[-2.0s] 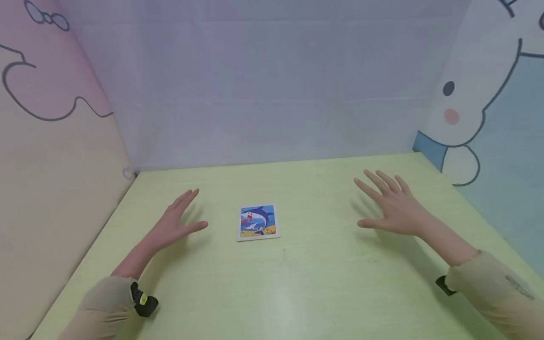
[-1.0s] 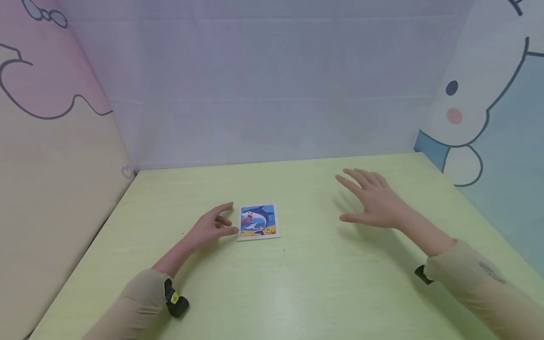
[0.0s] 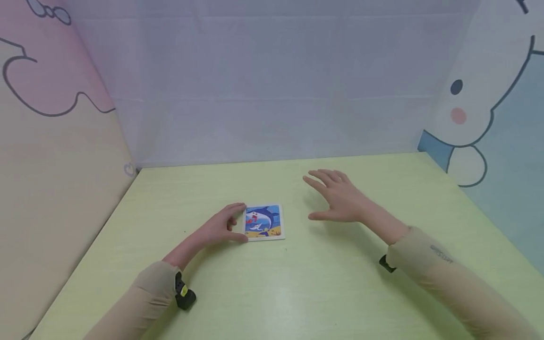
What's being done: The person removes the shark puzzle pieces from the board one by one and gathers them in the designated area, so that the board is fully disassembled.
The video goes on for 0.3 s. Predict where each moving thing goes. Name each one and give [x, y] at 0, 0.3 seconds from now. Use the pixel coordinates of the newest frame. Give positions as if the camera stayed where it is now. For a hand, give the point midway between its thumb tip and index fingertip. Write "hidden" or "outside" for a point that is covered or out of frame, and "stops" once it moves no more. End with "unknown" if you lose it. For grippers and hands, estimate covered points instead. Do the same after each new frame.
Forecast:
right hand: [305, 197] [290, 199]

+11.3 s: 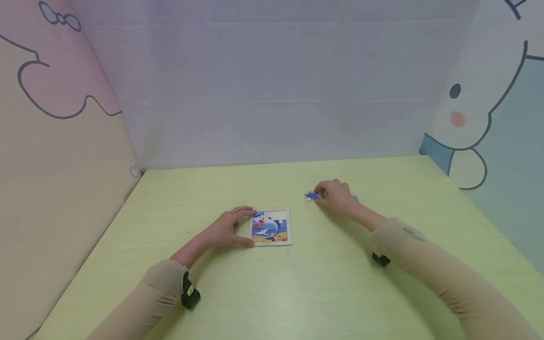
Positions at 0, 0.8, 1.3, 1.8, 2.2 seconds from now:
dark blue edge puzzle piece: [313, 195] [328, 199] stops
right hand: [314, 197] [330, 200] stops

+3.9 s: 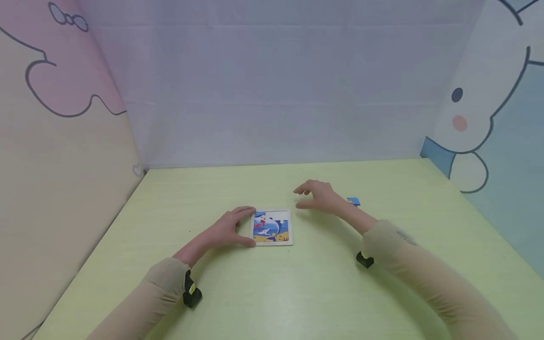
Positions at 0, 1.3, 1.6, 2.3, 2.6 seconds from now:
blue and white corner puzzle piece: [260, 216] [260, 216] [258, 213] [261, 211] [270, 205]
right hand: [295, 199] [262, 222] [259, 215] [261, 212] [270, 204]

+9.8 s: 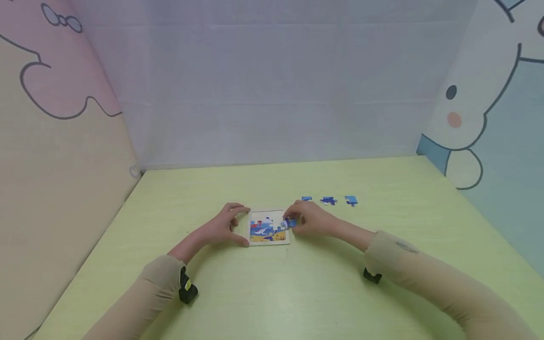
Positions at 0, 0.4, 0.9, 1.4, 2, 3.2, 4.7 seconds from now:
blue puzzle piece with dark stripe: [290, 223] [309, 224] [329, 223] [350, 221] [357, 220] stops
right hand: [288, 225] [306, 226] [327, 224] [347, 222] [353, 220] stops

